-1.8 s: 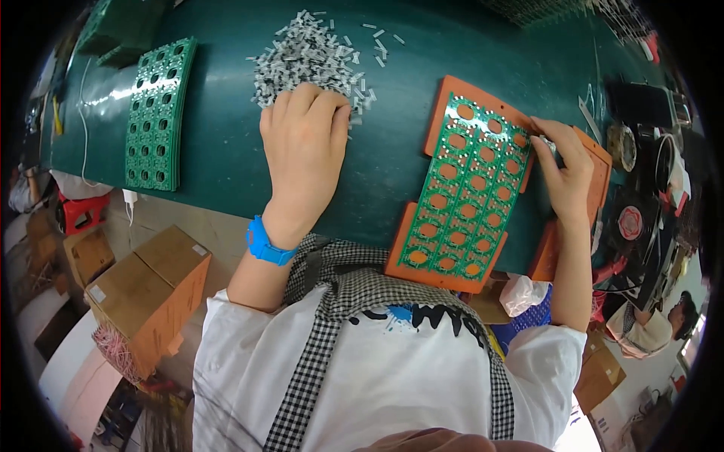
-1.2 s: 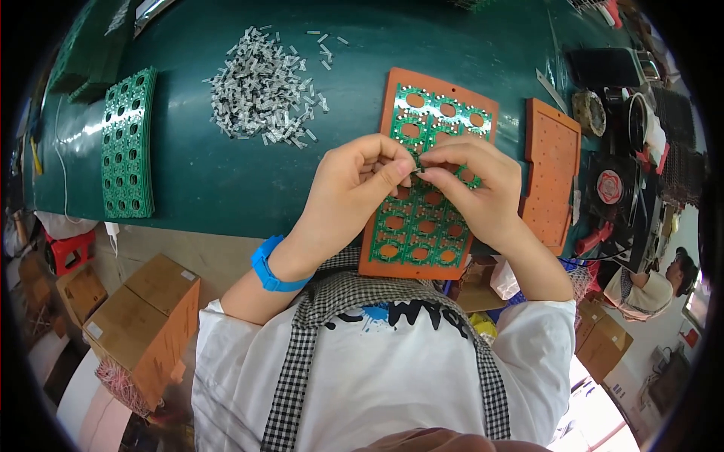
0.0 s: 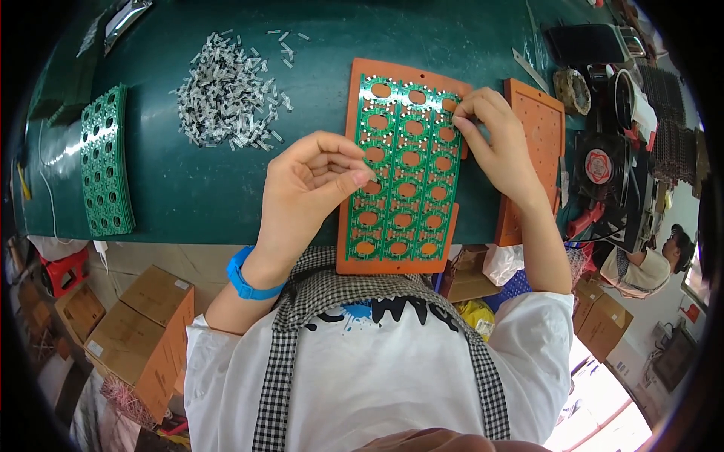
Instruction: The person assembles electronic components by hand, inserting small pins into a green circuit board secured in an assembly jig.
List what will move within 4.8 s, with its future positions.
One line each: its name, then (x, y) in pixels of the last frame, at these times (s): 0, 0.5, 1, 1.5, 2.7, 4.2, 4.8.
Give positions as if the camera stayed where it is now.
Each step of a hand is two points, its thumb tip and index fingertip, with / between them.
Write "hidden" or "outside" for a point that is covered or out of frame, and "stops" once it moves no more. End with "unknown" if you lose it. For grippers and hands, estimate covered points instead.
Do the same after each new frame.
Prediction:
left hand: (363, 173)/(360, 153) (383, 186)/(382, 164) (296, 148)/(282, 120) (268, 138)/(262, 134) (314, 164)/(306, 128) (290, 169)/(296, 160) (333, 197)/(333, 176)
right hand: (460, 120)/(463, 116) (457, 134)/(457, 120) (464, 152)/(468, 147) (456, 151)/(460, 145) (453, 148)/(456, 143) (451, 177)/(456, 172) (449, 184)/(452, 174)

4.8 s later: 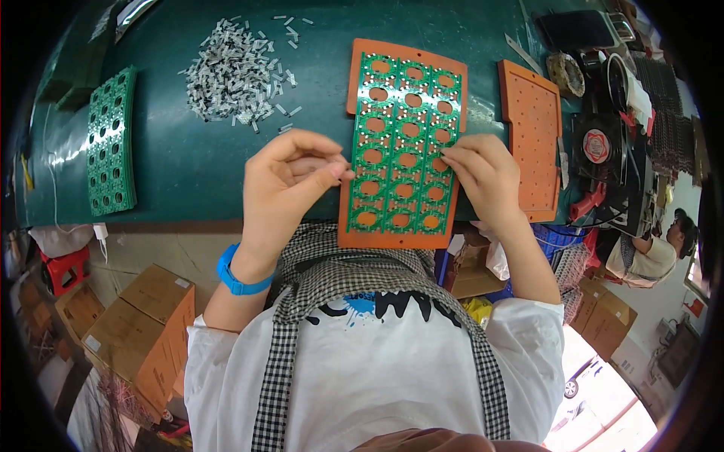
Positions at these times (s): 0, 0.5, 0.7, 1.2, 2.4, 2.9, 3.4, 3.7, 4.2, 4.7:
orange jig cover plate with raised rim: (531, 138) (531, 138) (531, 138) (531, 138) (531, 138) (531, 138) (531, 138) (531, 138) (530, 144) (511, 125)
left hand: (336, 165)/(337, 146) (406, 207)/(410, 170) (313, 168)/(301, 147) (288, 151)/(283, 144) (281, 130)/(268, 116) (271, 129)/(269, 120) (259, 118)/(265, 107) (245, 119)/(245, 91) (340, 241)/(358, 166) (334, 152)/(314, 95)
right hand: (451, 162)/(453, 151) (417, 219)/(416, 208) (456, 177)/(458, 174) (451, 181)/(455, 177) (452, 199)/(453, 193) (446, 207)/(449, 201) (441, 209)/(445, 205) (443, 217)/(446, 209) (513, 149)/(543, 132) (491, 114)/(522, 78)

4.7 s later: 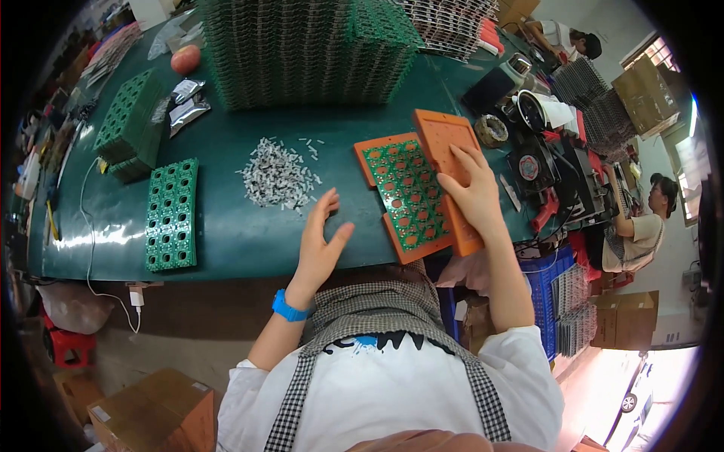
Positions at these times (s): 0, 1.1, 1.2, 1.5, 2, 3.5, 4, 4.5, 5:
green circuit board: (409, 194) (416, 167) (432, 145) (414, 19) (386, 25) (385, 22) (380, 22) (383, 23) (387, 23)
orange jig cover plate with raised rim: (455, 179) (480, 187) stops
left hand: (350, 225)/(332, 191) (361, 265)/(344, 207) (337, 255)/(311, 200) (174, 229)/(140, 221) (188, 201)/(157, 188) (349, 45)/(355, 51) stops
right hand: (442, 178)/(455, 148) (455, 163)/(455, 164) (468, 144)/(466, 146) (436, 24)/(441, 27) (408, 24)/(412, 26) (402, 28)/(397, 23) (404, 21)/(400, 22) (399, 22)/(398, 17) (397, 23)/(398, 17)

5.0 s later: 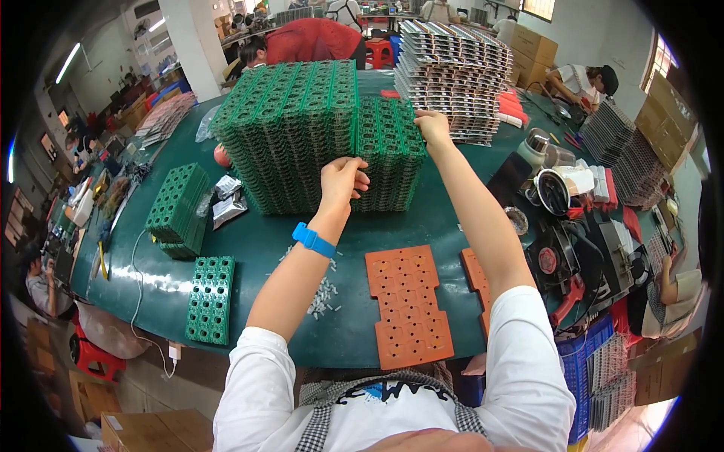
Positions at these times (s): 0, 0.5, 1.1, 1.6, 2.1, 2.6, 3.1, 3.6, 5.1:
green circuit board: (210, 298) (210, 298) (208, 298) (367, 329) (409, 313) (399, 311) stops
orange jig base with two side notches: (407, 305) (407, 305) (401, 307) (394, 312) (400, 311) stops
left hand: (353, 158)/(361, 166) (332, 181)/(336, 190) (199, 298)/(182, 297) (322, 341)/(314, 333) (336, 312)/(332, 307) (349, 308)/(352, 299) (359, 306)/(358, 289) (369, 309)/(370, 297) (357, 320)/(360, 312)
right hand: (406, 118)/(407, 110) (440, 119)/(429, 128) (411, 348)/(422, 317) (402, 338)/(412, 299) (421, 314)/(430, 286) (385, 331)/(380, 289) (384, 320)/(378, 277) (381, 321)/(375, 308) (389, 263)/(393, 261)

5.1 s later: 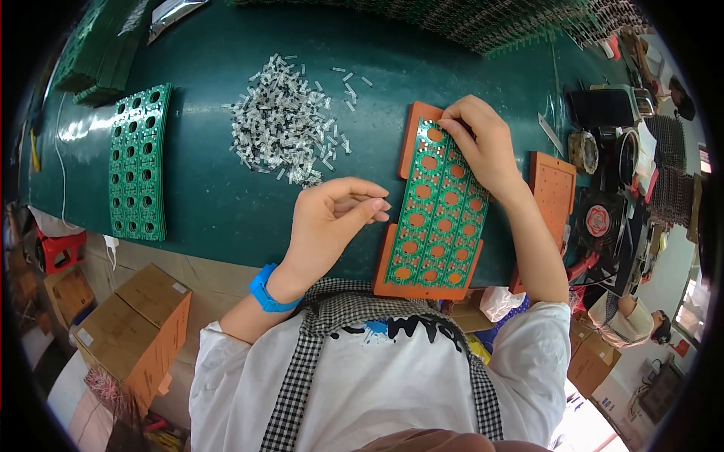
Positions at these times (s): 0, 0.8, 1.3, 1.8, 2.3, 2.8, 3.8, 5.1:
left hand: (375, 201)/(382, 187) (386, 203)/(392, 192) (399, 206)/(402, 182) (393, 204)/(394, 197) (390, 195)/(389, 182) (395, 194)/(396, 178) (333, 147)/(339, 137) (334, 161)/(332, 156)
right hand: (443, 121)/(450, 121) (444, 126)/(448, 122) (417, 204)/(419, 189) (446, 147)/(448, 143) (443, 154)/(449, 149) (435, 176)/(434, 159) (435, 178)/(442, 171) (432, 207)/(436, 203)

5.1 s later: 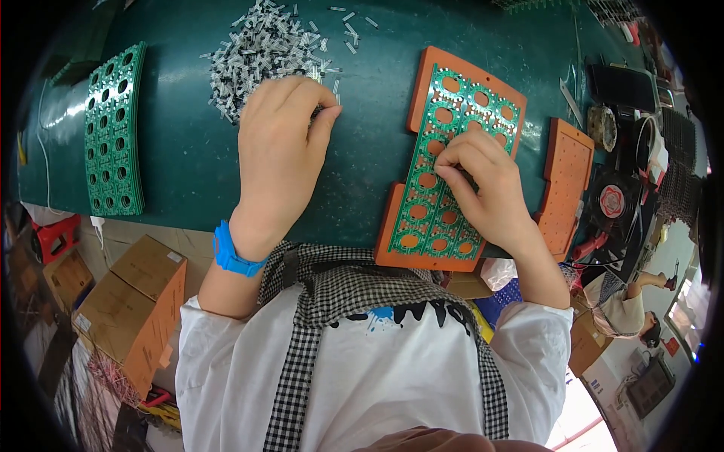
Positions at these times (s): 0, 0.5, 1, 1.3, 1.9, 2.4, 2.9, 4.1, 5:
left hand: (331, 112)/(328, 105) (380, 173)/(384, 154) (394, 193)/(401, 161) (408, 215)/(417, 175) (386, 197)/(395, 167) (400, 219)/(408, 187) (364, 187)/(386, 168) (374, 201)/(380, 173) (296, 126)/(287, 115)
right hand: (443, 168)/(449, 164) (442, 169)/(447, 162) (437, 190)/(437, 170) (416, 226)/(416, 199) (437, 197)/(441, 193) (429, 211)/(429, 198) (426, 229)/(428, 222) (419, 232)/(424, 225) (450, 227)/(455, 225)

